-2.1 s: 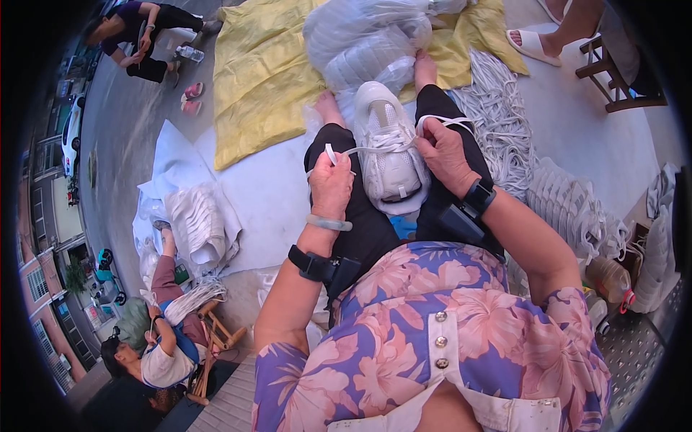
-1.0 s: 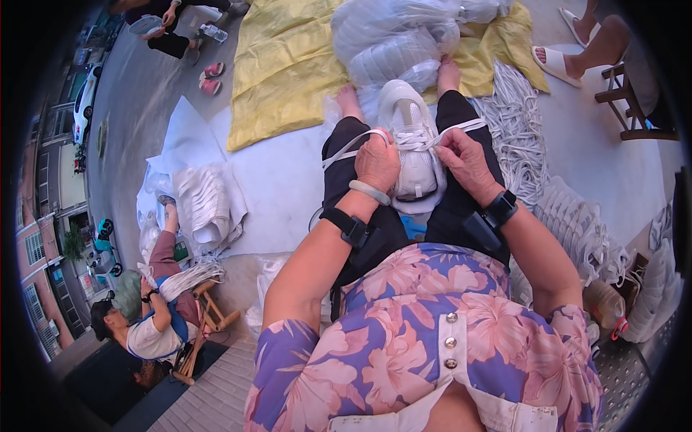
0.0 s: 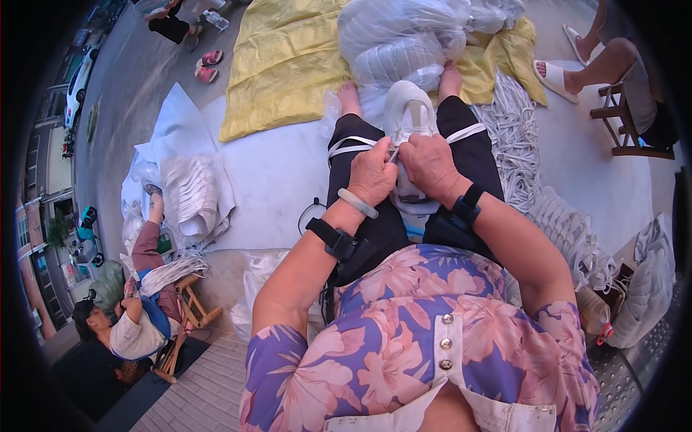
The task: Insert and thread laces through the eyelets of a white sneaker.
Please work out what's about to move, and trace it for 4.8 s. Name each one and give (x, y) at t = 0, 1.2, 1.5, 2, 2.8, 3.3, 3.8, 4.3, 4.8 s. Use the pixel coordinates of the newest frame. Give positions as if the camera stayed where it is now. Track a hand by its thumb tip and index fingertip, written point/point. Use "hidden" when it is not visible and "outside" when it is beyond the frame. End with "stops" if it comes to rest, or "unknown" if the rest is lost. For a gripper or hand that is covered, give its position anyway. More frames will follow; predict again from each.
white flat shoelace: (402, 145) (422, 142) (422, 137) (425, 140) (412, 149) (423, 146) stops
left hand: (391, 163)/(394, 144) (433, 155)/(426, 155) (436, 154)/(429, 150) (434, 158)/(426, 158) (288, 205)/(286, 203) (407, 152)/(411, 142) (407, 147)/(415, 136) (411, 148)/(412, 143) (393, 131)/(394, 124)
right hand: (407, 160)/(408, 157) (442, 164)/(447, 151) (444, 156)/(444, 153) (449, 163)/(447, 154) (453, 152)/(452, 137) (440, 138)/(438, 152) (451, 164)/(456, 156) (447, 171)/(454, 169) (506, 185)/(504, 182)

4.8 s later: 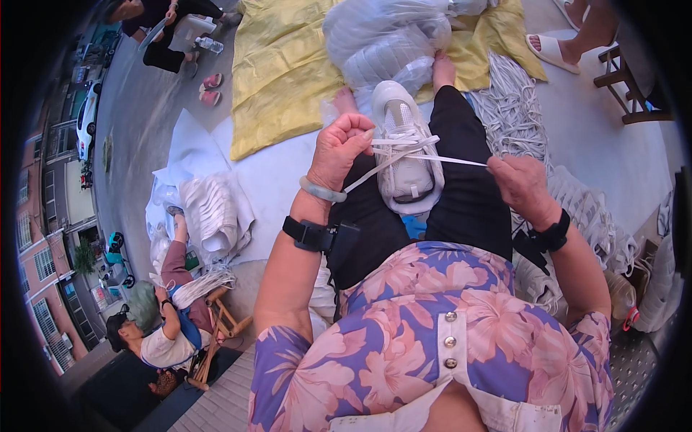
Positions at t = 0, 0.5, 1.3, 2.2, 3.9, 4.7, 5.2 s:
left hand: (374, 134)/(375, 127) (391, 165)/(382, 161) (283, 216)/(281, 219) (351, 207)/(358, 215) (377, 155)/(374, 158) (385, 148)/(378, 149) (397, 182)/(377, 151)
right hand: (501, 173)/(498, 170) (564, 191)/(563, 184) (587, 186)/(586, 179) (468, 192)/(467, 201) (435, 139)/(437, 136) (424, 167)/(438, 154) (421, 172)/(430, 147)

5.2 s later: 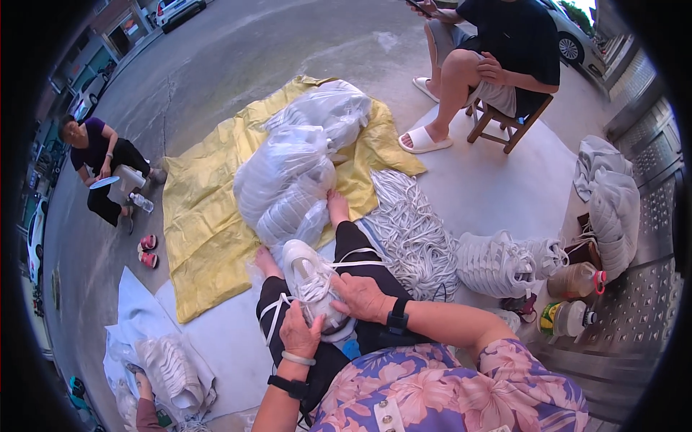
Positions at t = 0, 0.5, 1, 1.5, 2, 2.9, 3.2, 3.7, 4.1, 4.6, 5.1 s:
left hand: (321, 318)/(298, 300) (304, 314)/(301, 313) (304, 306)/(305, 301) (316, 311)/(311, 303) (295, 301)/(291, 295) (281, 284)/(283, 282) (285, 288)/(286, 283) (292, 309)/(292, 312) (309, 308)/(303, 306) (316, 302)/(309, 298) (302, 310)/(295, 308)
right hand: (336, 304)/(337, 283) (334, 299)/(332, 291) (313, 310)/(311, 305) (456, 269)/(461, 269) (351, 298)/(352, 284) (337, 303)/(339, 289) (344, 303)/(349, 293) (344, 304)/(347, 296) (396, 296)/(401, 294) (351, 311)/(342, 287) (345, 301)/(339, 286)

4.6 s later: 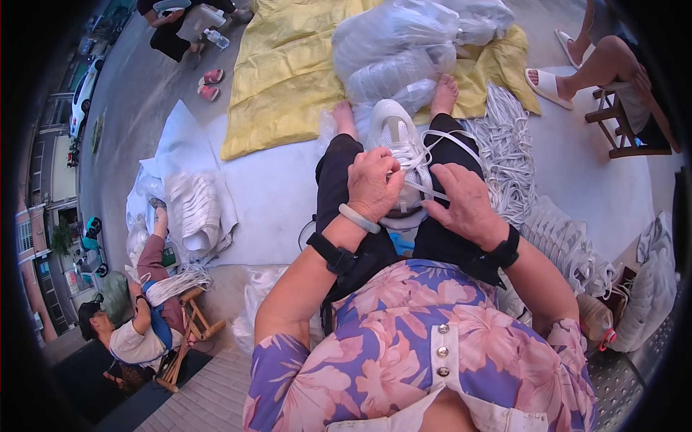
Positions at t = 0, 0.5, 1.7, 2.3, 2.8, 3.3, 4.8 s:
white flat shoelace: (411, 164) (407, 155) (428, 178) (419, 164) (412, 168) (416, 160) (413, 159)
left hand: (397, 177)/(391, 170) (373, 180)/(367, 175) (339, 182)/(345, 186) (404, 196)/(404, 179) (393, 206)/(383, 203) (420, 210)/(424, 211) (401, 182)/(399, 179)
right hand: (433, 205)/(438, 174) (426, 191)/(428, 171) (446, 204)/(434, 202) (384, 214)/(385, 218) (393, 214)/(400, 225) (420, 213)/(422, 212) (425, 189)/(429, 175)

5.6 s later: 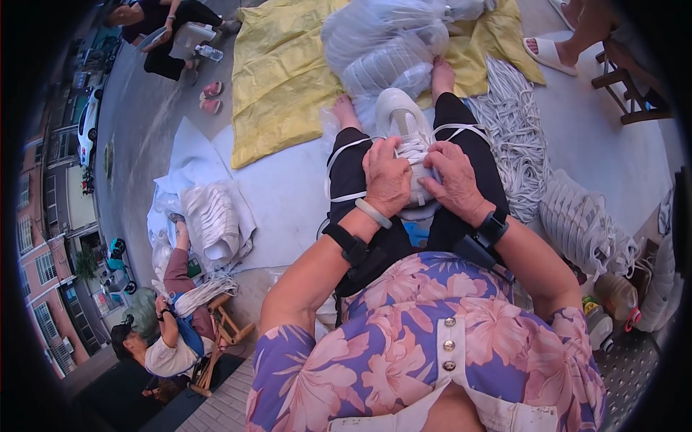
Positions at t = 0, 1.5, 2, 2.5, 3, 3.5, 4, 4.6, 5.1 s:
white flat shoelace: (412, 149) (414, 158) (407, 158) (400, 159) (410, 158) (414, 159) (419, 149) (426, 152) (410, 159)
left hand: (407, 174)/(406, 168) (395, 184)/(396, 176) (385, 192)/(370, 193) (338, 171)/(337, 164) (374, 151)/(378, 150) (386, 169)/(388, 156) (415, 166)/(413, 161) (424, 166)/(421, 156) (331, 205)/(329, 204)
right hand: (427, 181)/(430, 166) (467, 165)/(465, 154) (439, 170)/(427, 156) (426, 163)/(419, 161) (471, 161)/(466, 159) (570, 180)/(564, 172) (426, 183)/(429, 162) (438, 168)/(425, 158) (434, 175)/(444, 146)

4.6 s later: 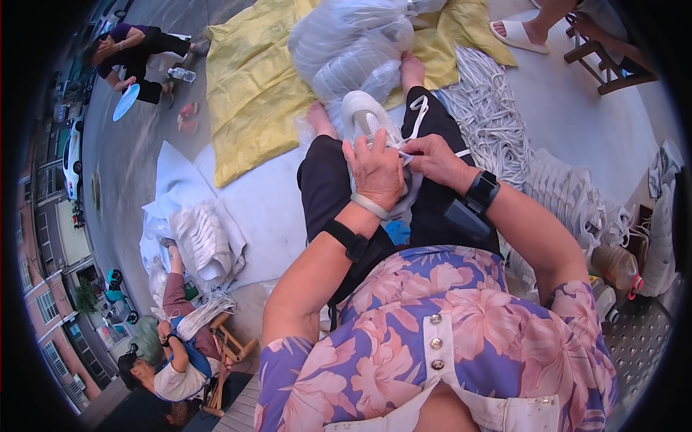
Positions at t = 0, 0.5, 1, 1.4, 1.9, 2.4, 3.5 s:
white flat shoelace: (398, 149) (382, 158) stops
left hand: (398, 164)/(393, 154) (311, 214)/(309, 213) (291, 222)/(286, 217) (358, 181)/(355, 171) (365, 179)/(358, 179) (363, 178)/(358, 178) (313, 249)/(310, 254)
right hand: (411, 163)/(398, 155) (409, 171)/(416, 140) (403, 147)/(414, 145) (422, 130)/(420, 132) (413, 137)/(413, 148) (403, 161)/(407, 158) (417, 163)/(405, 138)

